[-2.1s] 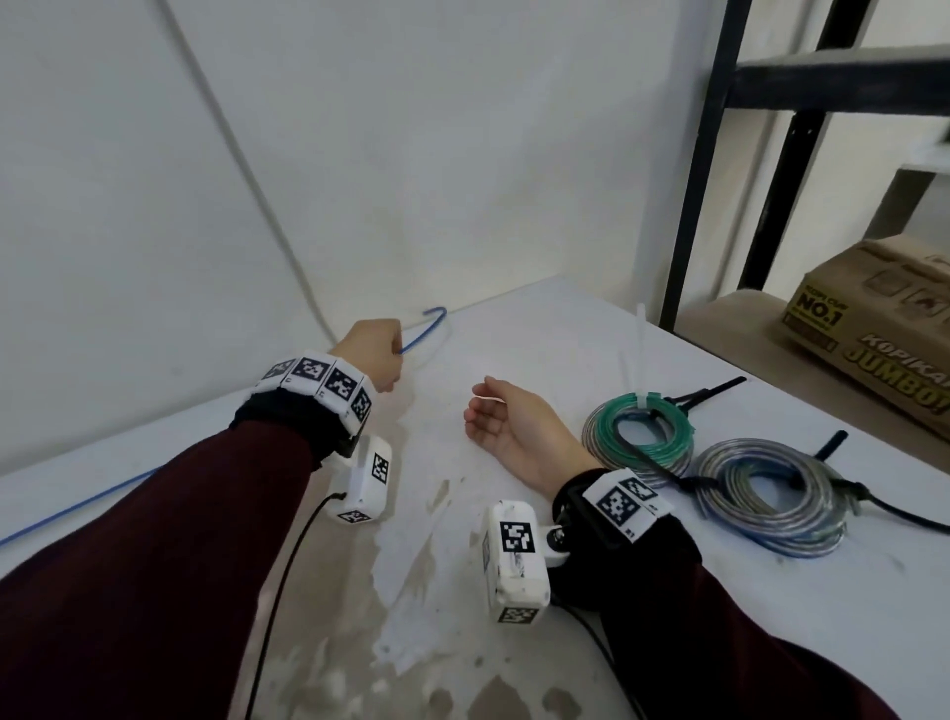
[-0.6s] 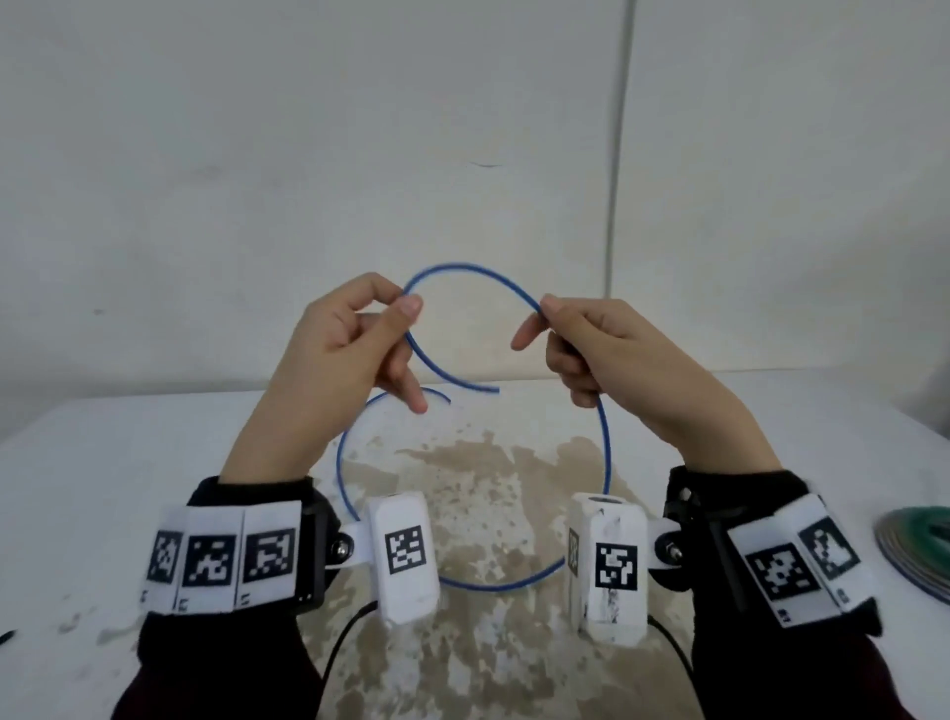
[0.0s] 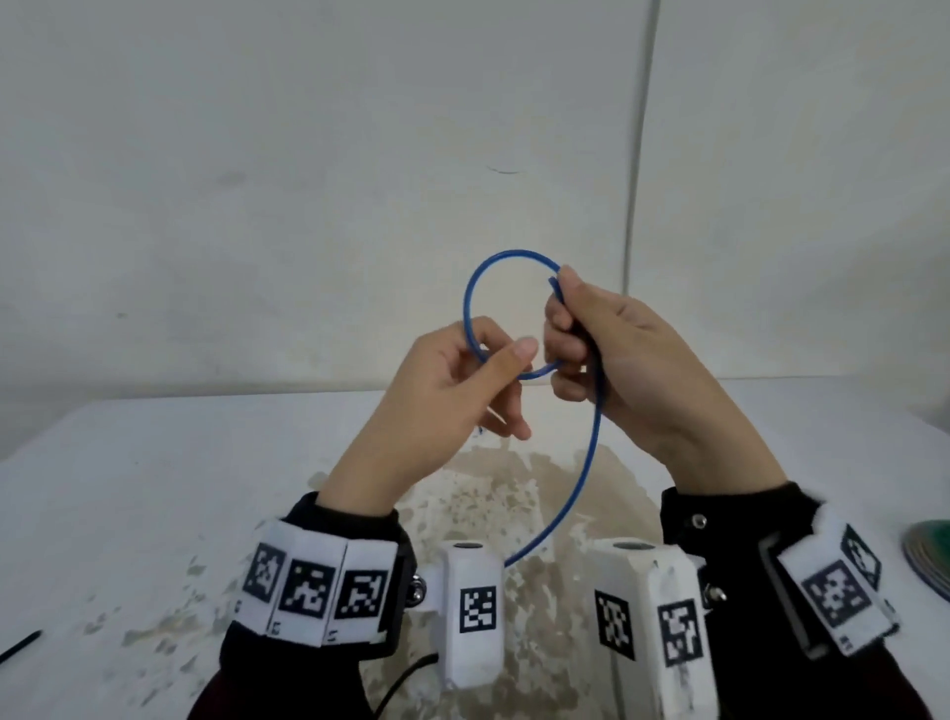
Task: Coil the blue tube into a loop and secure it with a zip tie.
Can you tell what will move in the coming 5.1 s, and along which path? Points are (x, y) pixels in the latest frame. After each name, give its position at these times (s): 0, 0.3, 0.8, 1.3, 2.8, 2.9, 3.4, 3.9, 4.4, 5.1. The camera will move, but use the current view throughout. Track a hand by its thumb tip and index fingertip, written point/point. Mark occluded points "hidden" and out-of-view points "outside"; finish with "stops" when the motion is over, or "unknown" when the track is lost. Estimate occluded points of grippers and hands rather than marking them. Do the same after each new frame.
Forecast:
blue tube: (591, 401) (550, 414) (528, 428) (546, 442) (515, 402) (517, 422) (509, 436) (502, 427) (497, 381) (496, 388)
left hand: (534, 343)/(522, 376) (528, 333)/(529, 350) (510, 349)/(500, 359) (507, 350)/(508, 395) (487, 335)/(481, 376) (500, 348)/(492, 392) (486, 339)/(480, 391) (475, 333)/(483, 383) (448, 302)/(452, 348) (455, 309)/(466, 358)
right hand: (559, 270)/(562, 332) (512, 328)/(527, 385) (539, 315)/(505, 384) (538, 318)/(529, 381) (523, 324)/(520, 365) (516, 333)/(521, 381) (497, 344)/(513, 401) (508, 336)/(497, 389) (517, 318)/(494, 359) (519, 312)/(492, 360)

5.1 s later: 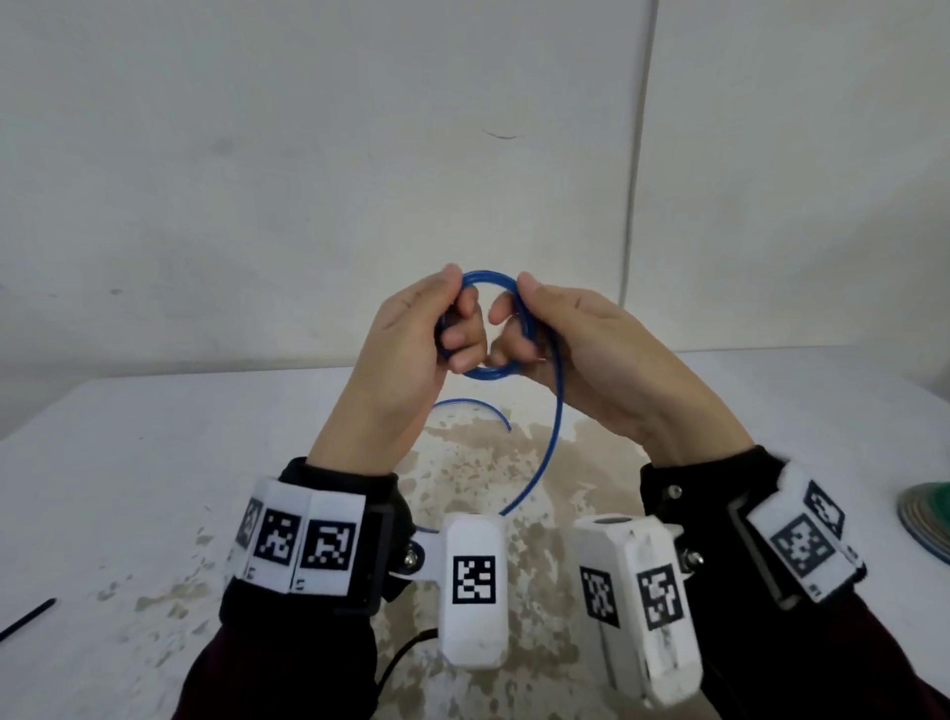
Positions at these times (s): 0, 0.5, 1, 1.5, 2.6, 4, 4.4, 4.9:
blue tube: (497, 353) (497, 355) (509, 343) (494, 336) (503, 333) (482, 320) (484, 312) (476, 296)
left hand: (455, 274)/(466, 322) (468, 266)/(475, 332) (475, 271)/(473, 322) (451, 256)/(458, 318) (455, 259)/(459, 317) (426, 253)/(457, 289) (435, 244)/(478, 276) (410, 241)/(456, 249)
right hand: (520, 276)/(493, 324) (520, 279)/(505, 341) (541, 263)/(511, 319) (520, 266)/(499, 320) (534, 268)/(499, 322) (508, 313)/(483, 319) (519, 305)/(486, 306) (485, 323)/(477, 296)

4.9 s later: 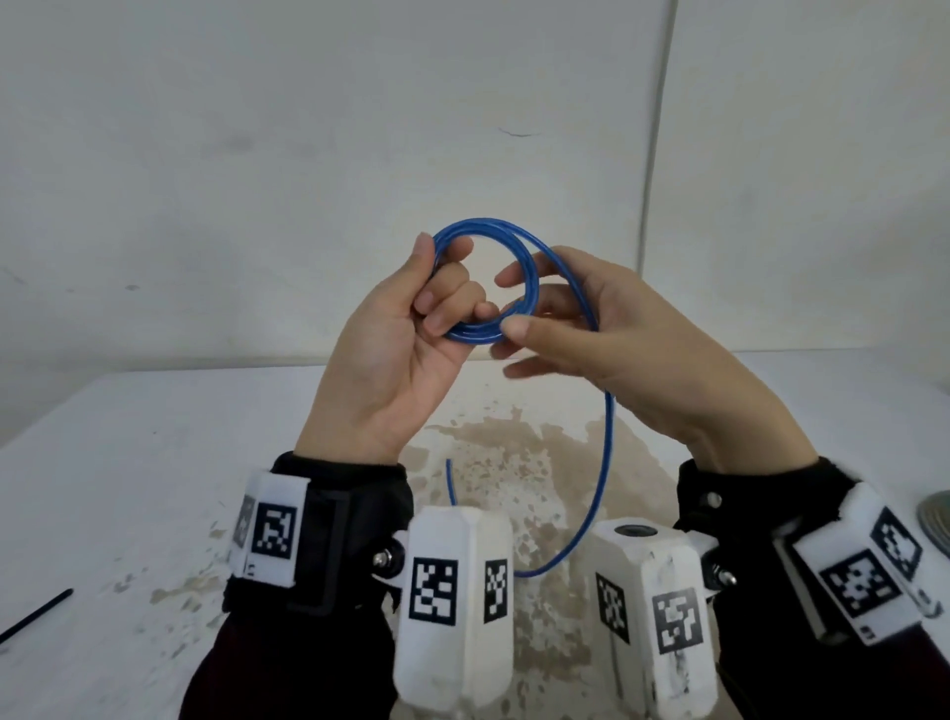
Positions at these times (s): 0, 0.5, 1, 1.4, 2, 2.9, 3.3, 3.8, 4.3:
blue tube: (493, 294) (447, 325) (473, 311) (461, 302) (480, 302) (490, 333) (486, 345) (532, 359) (500, 320)
left hand: (428, 238)/(474, 246) (411, 249)/(427, 295) (428, 248)/(449, 285) (402, 239)/(435, 272) (418, 252)/(447, 277) (461, 279)/(473, 321) (465, 271)/(462, 332) (505, 278)/(512, 346) (479, 261)/(476, 318)
right hand: (502, 321)/(494, 295) (560, 256)/(530, 309) (514, 307)/(498, 332) (515, 269)/(464, 318) (510, 287)/(485, 305) (534, 286)/(508, 319) (512, 278)/(509, 331) (543, 276)/(539, 331) (540, 255)/(512, 309)

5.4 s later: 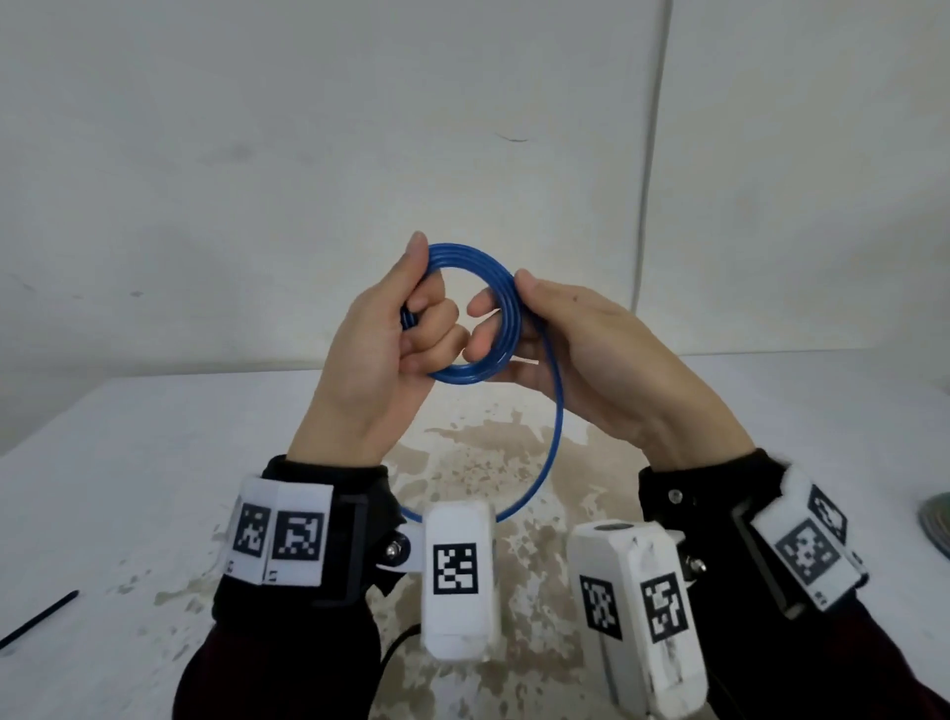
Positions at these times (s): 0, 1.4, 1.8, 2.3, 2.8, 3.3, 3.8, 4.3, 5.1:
blue tube: (462, 315) (471, 290) (463, 303) (457, 290) (508, 330) (467, 319) (507, 408) (444, 310) (155, 543)
black zip tie: (36, 619) (36, 619) (36, 619) (36, 619) (36, 619) (36, 619) (36, 619) (36, 619) outside
left hand: (423, 237)/(412, 313) (413, 241)/(441, 281) (416, 238)/(438, 289) (391, 239)/(421, 276) (474, 293)/(487, 326) (428, 257)/(440, 311) (519, 337)/(501, 394) (398, 239)/(417, 301) outside
right hand: (516, 275)/(473, 320) (535, 263)/(487, 285) (550, 257)/(523, 311) (507, 272)/(480, 323) (547, 260)/(537, 313) (520, 276)/(466, 311) (503, 299)/(507, 345) (500, 288)/(446, 320) (226, 480)/(169, 527)

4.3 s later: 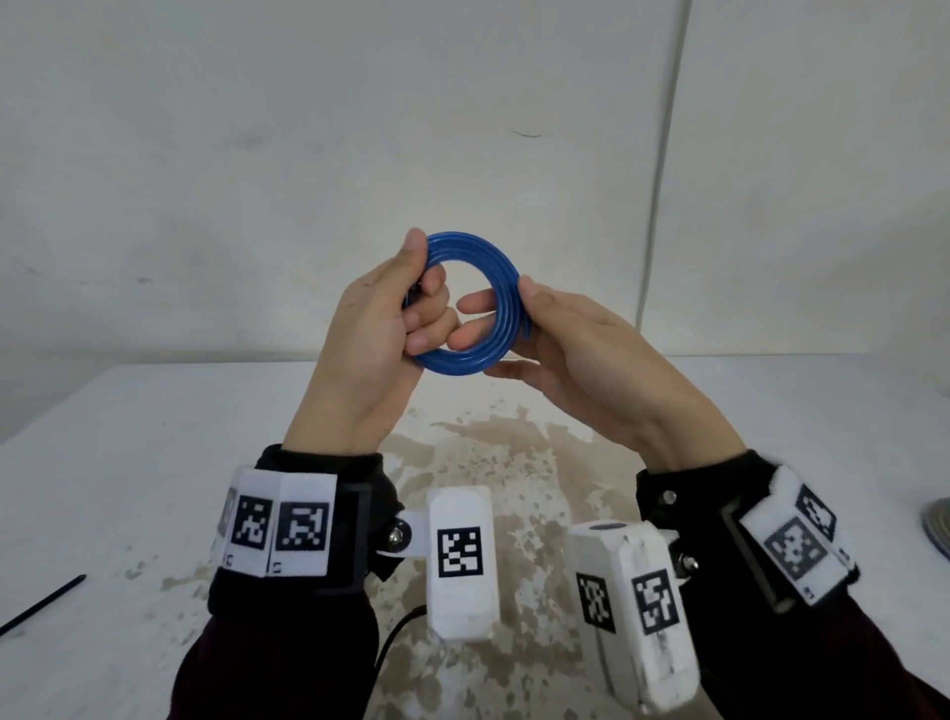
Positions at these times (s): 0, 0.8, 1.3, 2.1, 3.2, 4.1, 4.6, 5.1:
blue tube: (462, 303) (171, 527) (204, 479) (481, 440) (464, 406) (443, 390) (442, 391) (433, 409)
black zip tie: (40, 604) outside (33, 517) (442, 397) (436, 353) (442, 364) (445, 364) (454, 378)
left hand: (418, 231)/(435, 293) outside (104, 480)/(106, 488) (435, 336)/(432, 335) (456, 324)/(467, 347) (438, 315)/(469, 300) (445, 309)/(471, 304) (456, 340)/(487, 353)
right hand: (517, 282)/(463, 313) (241, 467)/(185, 512) (267, 407)/(216, 459) (485, 374)/(476, 421) (460, 345)/(461, 350) (460, 339)/(486, 381) (465, 337)/(484, 375) (465, 312)/(460, 324)

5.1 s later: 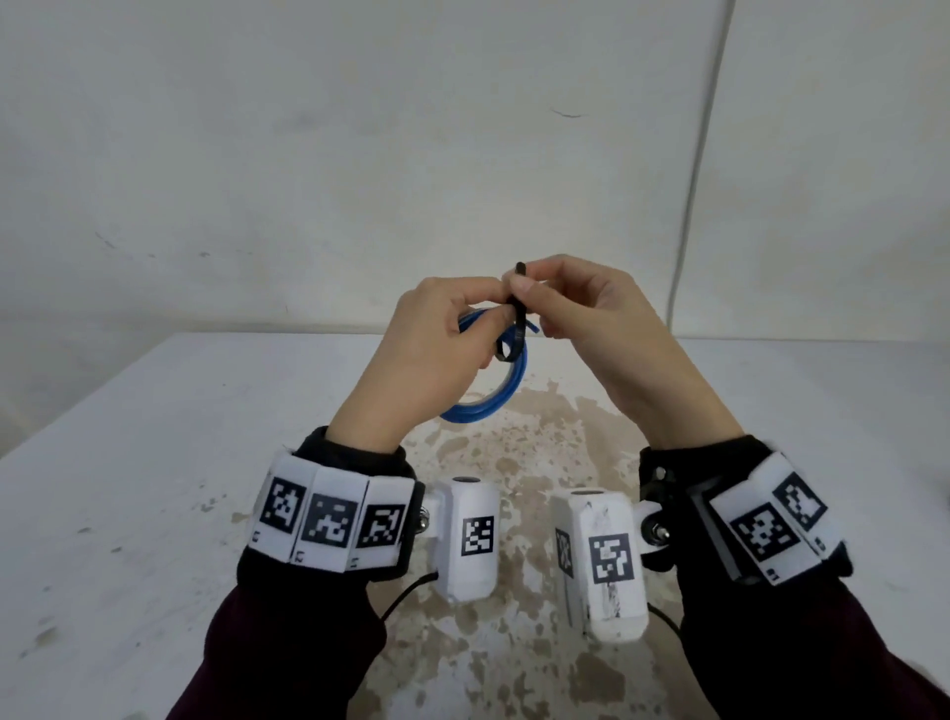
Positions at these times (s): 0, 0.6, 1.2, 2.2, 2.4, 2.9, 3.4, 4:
blue tube: (479, 365) (519, 396) (554, 391) (514, 369) (519, 368) (663, 406) outside outside
black zip tie: (517, 318) (575, 298) (598, 288) (572, 248) (576, 254) (680, 290) outside outside
left hand: (503, 303)/(531, 316) (570, 317)/(581, 346) (606, 312)/(619, 347) (546, 279)/(559, 307) (562, 291)/(573, 312) (669, 306)/(693, 332) outside (896, 477)/(905, 481)
right hand: (513, 277)/(507, 288) (591, 246)/(610, 266) (608, 218)/(619, 238) (558, 259)/(567, 267) (562, 259)/(571, 269) (695, 363)/(676, 334) outside outside

